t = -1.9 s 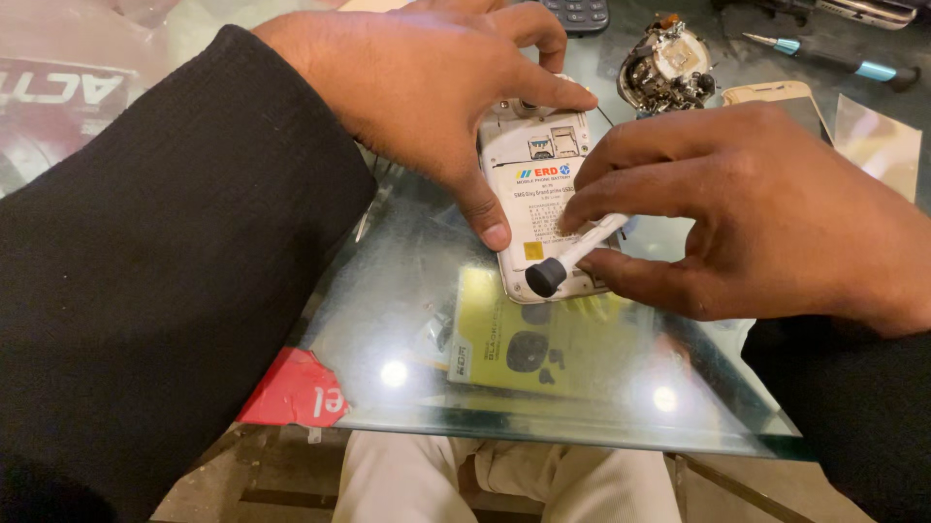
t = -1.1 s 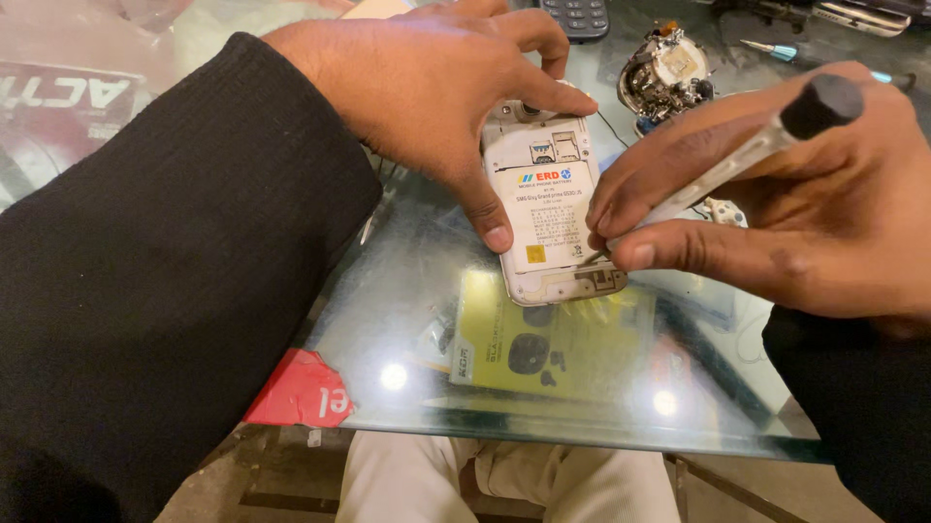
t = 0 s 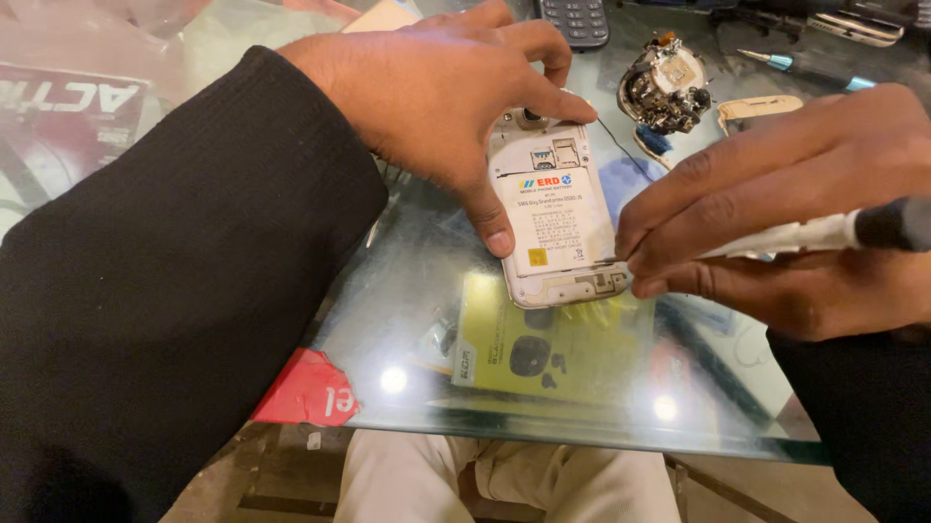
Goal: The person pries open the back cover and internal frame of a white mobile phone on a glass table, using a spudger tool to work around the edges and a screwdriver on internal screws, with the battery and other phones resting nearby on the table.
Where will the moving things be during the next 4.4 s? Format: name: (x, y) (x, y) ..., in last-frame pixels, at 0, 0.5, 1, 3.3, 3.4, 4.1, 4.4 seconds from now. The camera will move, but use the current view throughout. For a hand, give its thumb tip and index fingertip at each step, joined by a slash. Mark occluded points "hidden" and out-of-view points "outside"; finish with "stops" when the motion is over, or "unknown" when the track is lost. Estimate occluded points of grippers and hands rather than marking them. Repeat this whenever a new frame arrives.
white smartphone: (551, 208) (517, 196) (501, 169) (484, 146) (484, 146) (518, 133) (526, 135)
white screwdriver with black cap: (786, 237) (714, 259) (706, 216) outside outside outside (587, 61)
white ERD phone battery: (553, 221) (512, 206) (496, 175) (316, 53) stops
left hand: (482, 246)/(579, 107) (449, 238)/(543, 85) (430, 224)/(529, 66) (430, 76)/outside (428, 97)/outside (449, 126)/(506, 40) (459, 128)/(519, 43)
right hand: (657, 294)/(637, 271) (626, 290)/(593, 277) (604, 247)/(564, 227) outside/(658, 8) outside/(657, 11) outside (559, 135)/outside

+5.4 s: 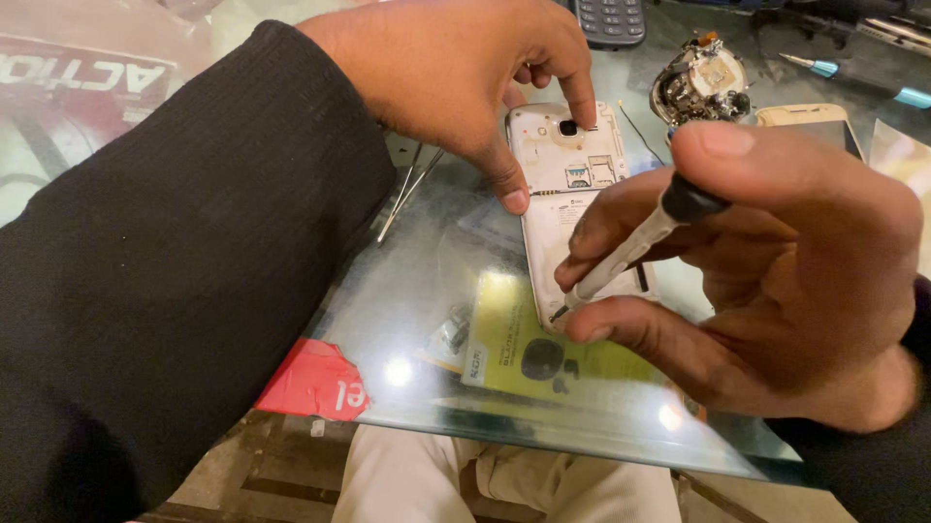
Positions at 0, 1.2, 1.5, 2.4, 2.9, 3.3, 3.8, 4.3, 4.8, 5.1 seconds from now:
white smartphone: (577, 215) (565, 181) (559, 176) (553, 189) (506, 233) (504, 250) (494, 251) (487, 253) (483, 259) (481, 263)
white screwdriver with black cap: (633, 248) (610, 159) (604, 150) outside (624, 61) (599, 104) (582, 115) (561, 128) (551, 145) (541, 156)
left hand: (508, 208)/(582, 122) (489, 169)/(565, 78) (483, 166)/(558, 73) (472, 169)/(548, 80) (437, 207)/(500, 143) (439, 226)/(498, 166) (432, 228)/(487, 172) (428, 232)/(479, 177) (424, 239)/(473, 188) (425, 242)/(471, 192)
right hand: (587, 314)/(683, 130) (583, 277)/outside (587, 246)/outside (707, 45)/outside (598, 126)/outside (580, 157)/(660, 43) (567, 164)/(633, 75) (550, 171)/(600, 88) (542, 184)/(587, 116) (524, 196)/(570, 125)

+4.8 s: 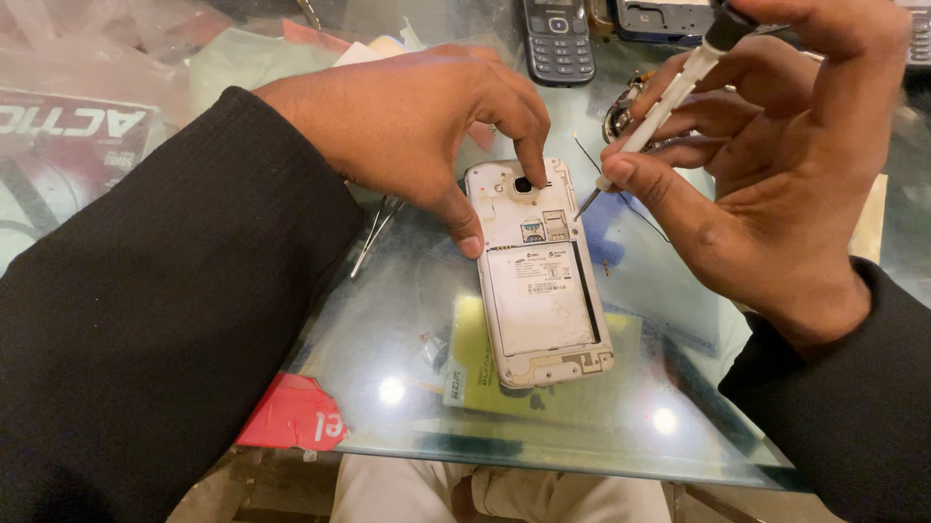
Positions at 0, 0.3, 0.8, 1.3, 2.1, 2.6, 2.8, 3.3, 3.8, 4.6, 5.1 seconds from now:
white smartphone: (538, 273) (533, 278) (524, 284) (518, 279) (509, 274) (497, 273) (494, 276) (496, 279) (503, 269) (524, 236) (533, 207)
white screwdriver with black cap: (662, 110) (649, 126) (615, 141) (623, 112) (612, 96) (599, 101) (598, 98) (607, 81) (635, 35) outside outside
left hand: (463, 248)/(528, 181) (462, 253)/(522, 187) (454, 259)/(514, 194) (441, 253)/(509, 184) (431, 249)/(496, 178) (418, 247)/(487, 176) (417, 248)/(486, 174) (411, 247)/(486, 172) (411, 237)/(493, 153) (415, 199)/(513, 92) (407, 165)/(519, 41)
right hand: (632, 171)/(748, 53) (606, 187)/(723, 67) (594, 190)/(675, 86) (591, 175)/(697, 19) (561, 187)/(679, 2) (567, 183)/(659, 2) (556, 186)/outside (559, 176)/outside (567, 160)/outside unknown

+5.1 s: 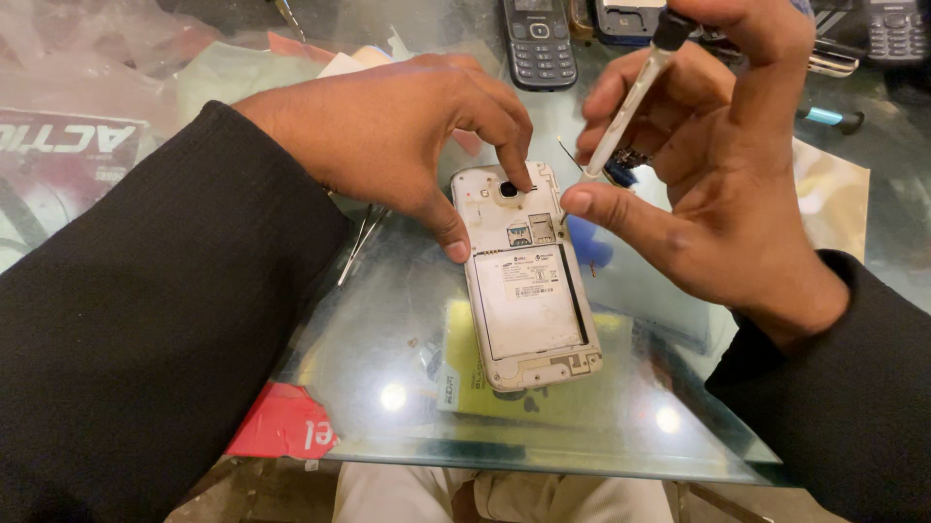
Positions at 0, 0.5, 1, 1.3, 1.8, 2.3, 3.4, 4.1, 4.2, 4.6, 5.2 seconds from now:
white smartphone: (525, 276) (520, 264) (512, 254) (507, 251) (504, 245) (487, 256) (443, 313) (473, 329) (472, 329) (485, 334) (513, 339)
white screwdriver with black cap: (623, 118) (623, 82) (615, 56) (609, 46) (631, 100) (557, 168) (607, 133) (629, 151) (630, 151) (630, 148) (651, 159)
left hand: (453, 253)/(515, 187) (443, 241)/(508, 171) (432, 228)/(498, 155) (427, 225)/(497, 151) (422, 219)/(493, 138) (401, 230)/(472, 150) (353, 285)/(420, 201) (383, 301)/(449, 215) (382, 301)/(448, 215) (395, 307)/(463, 221) (421, 311)/(493, 222)
right hand: (578, 192)/(678, 25) (578, 161)/outside (581, 153)/outside (564, 146)/outside (600, 156)/(582, 109) (534, 206)/(554, 181) (606, 143)/outside (620, 152)/(701, 40) (622, 154)/(701, 40) (639, 172)/(764, 13) (604, 237)/(801, 73)

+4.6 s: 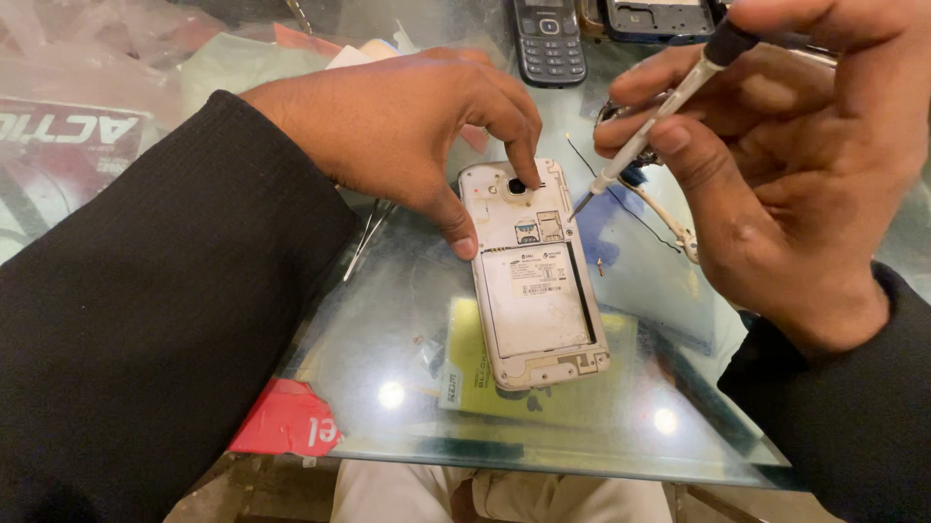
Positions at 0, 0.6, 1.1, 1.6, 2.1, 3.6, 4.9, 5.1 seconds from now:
white smartphone: (532, 273) (556, 276) (570, 276) (584, 272) (588, 270) (565, 288) (543, 306) (540, 309)
white screwdriver with black cap: (662, 116) (680, 120) (696, 108) (720, 96) (756, 100) (615, 190) (587, 242) (758, 97)
left hand: (460, 249)/(518, 180) (482, 251)/(545, 181) (490, 252)/(559, 181) (505, 246)/(574, 171) (509, 244)/(581, 170) (486, 261)/(544, 186) (468, 279)/(529, 209) (463, 281)/(527, 211)
right hand: (668, 135)/(765, 18) (637, 187)/(780, 55) (639, 189)/(792, 19) (651, 187)/outside (739, 148)/(761, 59) (614, 223)/(625, 198) (617, 247)/(602, 215) (693, 133)/(711, 114)

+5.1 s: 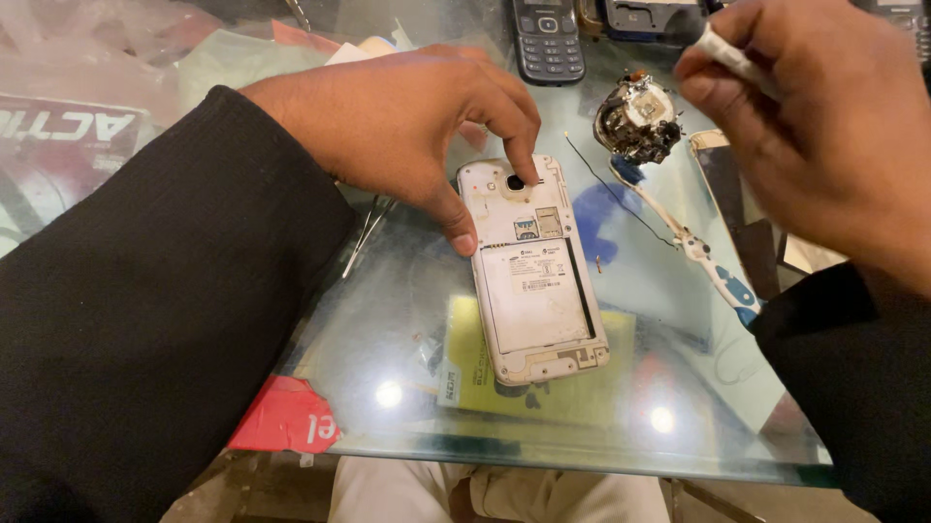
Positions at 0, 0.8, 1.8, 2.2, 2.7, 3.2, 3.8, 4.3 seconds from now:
white smartphone: (531, 270) (508, 277) (509, 312) (511, 310) (513, 311) (519, 310) (529, 320) (534, 327)
white screwdriver with black cap: (735, 61) hidden (511, 134) (475, 117) (464, 130) (505, 104) (561, 119) (594, 151)
left hand: (457, 243)/(519, 176) (431, 247)/(495, 172) (424, 278)/(488, 176) (422, 282)/(459, 183) (425, 277)/(442, 190) (429, 275)/(489, 168) (427, 278)/(498, 177) (428, 285)/(498, 170)
right hand: (675, 99)/(692, 80) (783, 20)/(766, 27) (492, 186)/outside (461, 217)/outside (453, 240)/outside (461, 174)/outside (493, 175)/(555, 19) (518, 201)/(478, 109)

